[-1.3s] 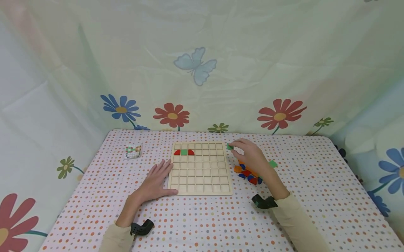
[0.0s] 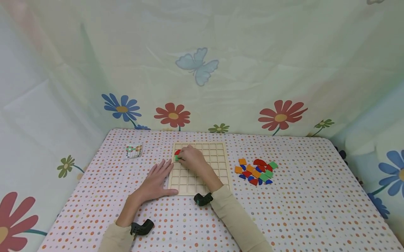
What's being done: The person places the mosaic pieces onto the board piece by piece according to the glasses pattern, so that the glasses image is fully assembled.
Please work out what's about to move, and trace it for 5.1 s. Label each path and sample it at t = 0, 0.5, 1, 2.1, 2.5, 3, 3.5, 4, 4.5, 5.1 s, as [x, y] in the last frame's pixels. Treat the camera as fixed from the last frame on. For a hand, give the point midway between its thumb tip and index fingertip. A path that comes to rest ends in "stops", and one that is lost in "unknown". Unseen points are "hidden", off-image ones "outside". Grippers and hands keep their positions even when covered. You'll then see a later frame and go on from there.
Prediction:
right hand: [186, 160] [186, 161] [186, 161] [199, 169] [233, 169] [267, 160] [266, 162] [266, 162] [267, 162] [265, 159]

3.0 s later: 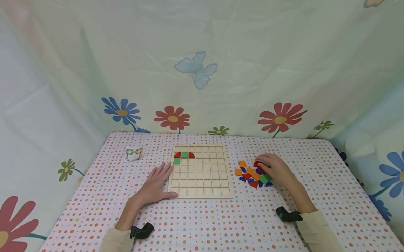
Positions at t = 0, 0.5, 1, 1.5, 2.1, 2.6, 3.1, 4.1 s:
red quarter-circle mosaic tile: [257, 164] [257, 164] [257, 164] [257, 163] [259, 159] [256, 157] [245, 156] [201, 163]
right hand: [267, 162] [266, 164] [266, 164] [267, 164] [265, 161] [261, 157] [251, 156] [207, 165]

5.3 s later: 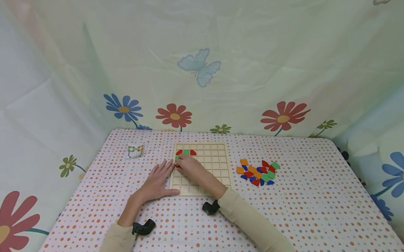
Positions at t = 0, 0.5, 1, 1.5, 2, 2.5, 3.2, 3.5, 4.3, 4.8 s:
right hand: [187, 168] [188, 168] [186, 167] [186, 165] [188, 167] [203, 171] [261, 168] [274, 165] [286, 167] [284, 168]

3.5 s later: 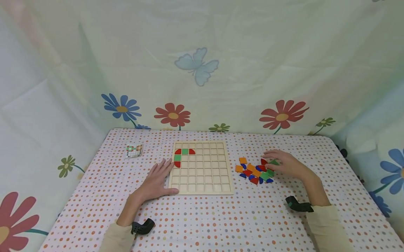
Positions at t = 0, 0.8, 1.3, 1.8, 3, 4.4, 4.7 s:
green square mosaic tile: [274, 163] [273, 163] [272, 162] [271, 162] [251, 149] [183, 163] [183, 163]
right hand: [273, 163] [284, 165] [283, 166] [282, 164] [261, 152] [192, 166] [192, 166]

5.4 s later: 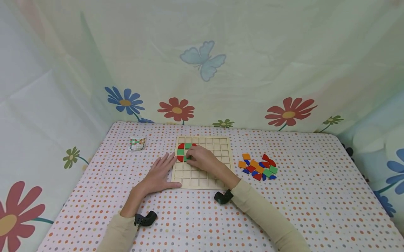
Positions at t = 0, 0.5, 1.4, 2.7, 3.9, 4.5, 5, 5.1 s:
right hand: [195, 161] [195, 162] [197, 162] [256, 145] [281, 171] [281, 172] stops

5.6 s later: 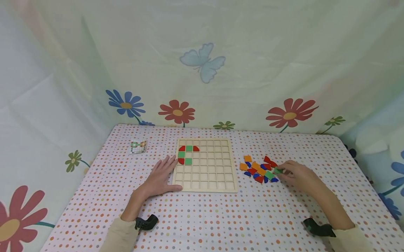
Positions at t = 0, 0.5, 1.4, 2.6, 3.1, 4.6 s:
green square mosaic tile: [277, 172] [254, 163] [197, 155] stops
right hand: [286, 174] [262, 165] [206, 157] [204, 157] [207, 158] [282, 167]

